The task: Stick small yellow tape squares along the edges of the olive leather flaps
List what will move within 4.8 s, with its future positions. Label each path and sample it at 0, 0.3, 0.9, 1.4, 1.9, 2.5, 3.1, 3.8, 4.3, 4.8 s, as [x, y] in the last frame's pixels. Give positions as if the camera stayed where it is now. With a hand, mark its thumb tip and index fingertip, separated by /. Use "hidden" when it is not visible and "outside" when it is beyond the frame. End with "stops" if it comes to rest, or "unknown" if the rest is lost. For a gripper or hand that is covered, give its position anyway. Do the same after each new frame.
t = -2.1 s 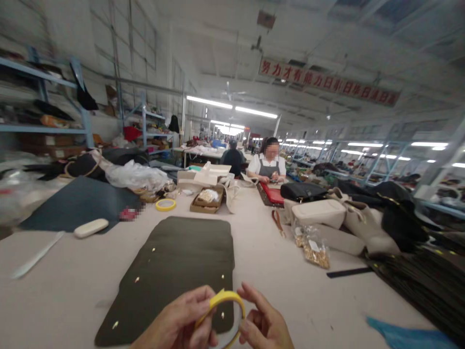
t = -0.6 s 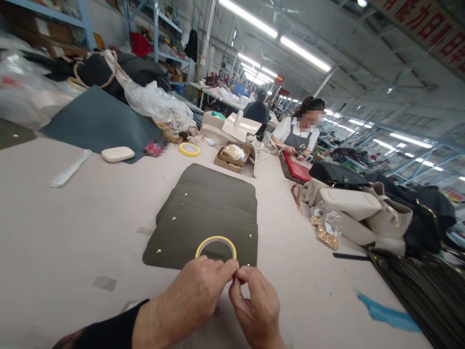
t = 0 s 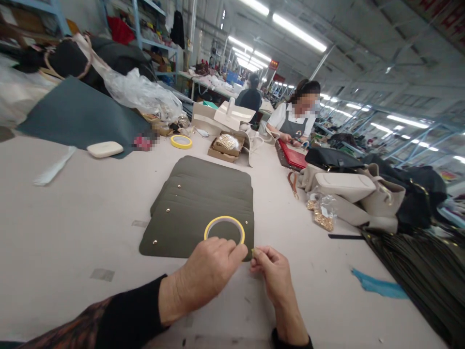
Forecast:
yellow tape roll: [225, 236] [216, 236] [216, 237] [216, 237] [216, 232] [220, 241] [224, 234] [216, 240] [216, 239] [216, 231]
olive leather flap: [193, 236] [193, 236] [193, 236] [193, 236] [188, 246] [184, 247] [184, 247] [184, 247] [184, 247] [182, 262]
olive leather flap: [203, 207] [203, 207] [203, 207] [203, 207] [203, 207] [203, 207] [203, 207] [203, 207] [203, 207] [195, 229]
small yellow tape square: [253, 252] [246, 250] [242, 248] hidden hidden hidden [232, 303] stops
left hand: [237, 256]/[237, 261] [227, 257]/[224, 259] [225, 259]/[223, 261] [225, 258]/[223, 261] [224, 247]/[235, 243] [227, 256]/[240, 246] [233, 252]/[234, 262] [226, 261]/[226, 264] [226, 261]/[225, 264] [225, 250]/[232, 249]
right hand: [254, 247]/[253, 254] [248, 249]/[247, 256] [250, 247]/[251, 239] [247, 248]/[243, 253] [247, 270]/[241, 274] [241, 261]/[234, 263] [248, 241]/[246, 246] [247, 240]/[245, 241] [248, 245]/[243, 248] [249, 263]/[243, 268]

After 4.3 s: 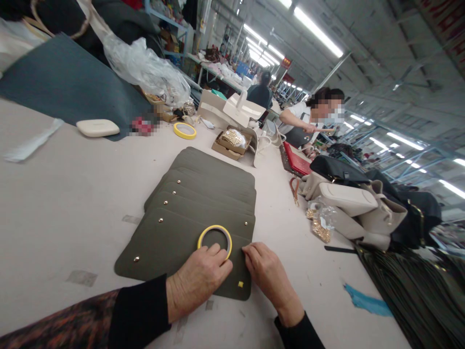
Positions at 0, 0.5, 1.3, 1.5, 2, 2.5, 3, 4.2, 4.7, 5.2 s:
olive leather flap: [180, 256] [177, 270] [174, 274] stops
olive leather flap: [195, 221] [194, 234] [194, 240] stops
small yellow tape square: hidden hidden hidden [245, 262] [244, 253] [243, 291] stops
small yellow tape square: hidden hidden hidden hidden hidden hidden hidden [243, 259] [248, 246] [246, 246]
left hand: [224, 269]/[222, 273] [226, 260]/[233, 259] [227, 266]/[231, 273] [230, 264]/[230, 272] [226, 277]/[225, 280] [226, 279]/[224, 281] [224, 276]/[224, 279] [234, 259]/[233, 267] [232, 272]/[229, 274] [232, 272]/[229, 275]
right hand: [249, 254]/[242, 256] [248, 275]/[241, 279] [244, 277]/[236, 278] [244, 263]/[240, 267] [245, 253]/[241, 257] [253, 257]/[247, 256] [245, 249]/[241, 257] [245, 263]/[241, 267] [251, 246]/[247, 252] [250, 245]/[250, 237]

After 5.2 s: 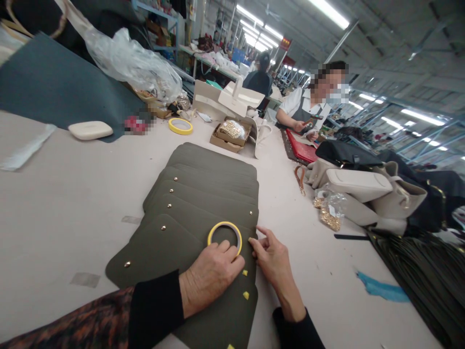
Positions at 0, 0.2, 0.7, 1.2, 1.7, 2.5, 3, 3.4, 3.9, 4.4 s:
yellow tape roll: [225, 240] [223, 241] [220, 236] [218, 231] [218, 239] [226, 234] [216, 235] [215, 235] [216, 233] [219, 229]
olive leather flap: [204, 213] [204, 213] [204, 213] [194, 226] [188, 230] stops
small yellow tape square: [250, 239] [248, 268] stops
small yellow tape square: hidden hidden hidden hidden hidden [258, 238] [247, 239] [247, 253] stops
right hand: [254, 239]/[253, 231] [261, 242]/[257, 242] unknown

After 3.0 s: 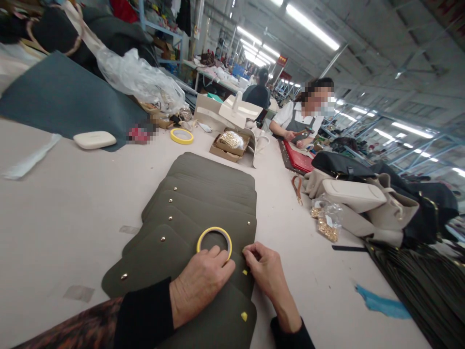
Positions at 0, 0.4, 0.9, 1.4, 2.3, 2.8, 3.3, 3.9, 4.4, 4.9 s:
yellow tape roll: [214, 246] [213, 246] [214, 244] [218, 241] [225, 230] [222, 231] [222, 230] [221, 230] [211, 230] [215, 235]
small yellow tape square: [245, 251] [245, 265] stops
small yellow tape square: hidden hidden hidden hidden [250, 240] [249, 233] [238, 273] stops
left hand: [227, 270]/[225, 274] [226, 269]/[225, 272] [222, 267]/[226, 272] [230, 254]/[246, 234] [236, 246]/[237, 256] [232, 252]/[231, 254] [232, 253]/[231, 256] [230, 251]/[231, 253] [219, 245]/[223, 250] [225, 249]/[238, 231]
right hand: [248, 251]/[244, 256] [255, 248]/[254, 244] [248, 248]/[242, 255] [254, 255]/[245, 249] [249, 241]/[246, 245] [250, 233]/[246, 240] [258, 239]/[252, 240] [249, 232]/[244, 235] [258, 243]/[253, 237] [245, 254]/[239, 245]

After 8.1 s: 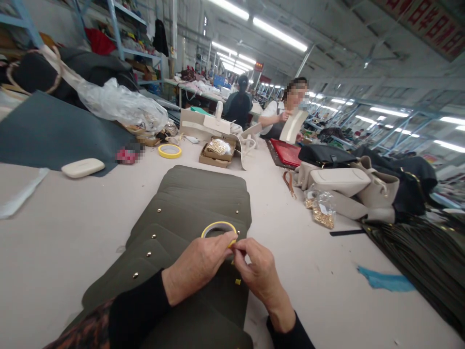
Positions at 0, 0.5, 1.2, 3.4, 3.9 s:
yellow tape roll: [219, 235] [218, 236] [215, 236] [205, 234] [210, 231]
small yellow tape square: hidden [243, 235] [235, 230] hidden [236, 281]
left hand: [229, 251]/[237, 243] [229, 250]/[228, 257] [226, 255]/[225, 258] [224, 246]/[225, 244] [223, 247]/[222, 249]
right hand: [240, 250]/[233, 254] [244, 234]/[242, 240] [240, 231]/[237, 230] [229, 244]/[227, 242] [243, 229]/[243, 230]

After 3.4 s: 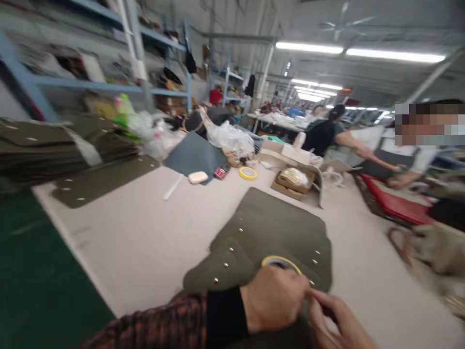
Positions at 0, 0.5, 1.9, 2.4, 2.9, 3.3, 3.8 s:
small yellow tape square: hidden [324, 290] [313, 285] [314, 284] stops
left hand: [306, 301]/[306, 299] [300, 300]/[299, 302] [292, 291]/[299, 297] [285, 292]/[297, 300] [299, 288]/[313, 271] [298, 292]/[306, 290] [301, 294]/[299, 299]
right hand: [313, 302]/[308, 296] [332, 291]/[328, 291] [325, 297]/[313, 295] [317, 284]/[310, 282] [320, 299]/[311, 288] [313, 300]/[305, 301] [319, 305]/[318, 313]

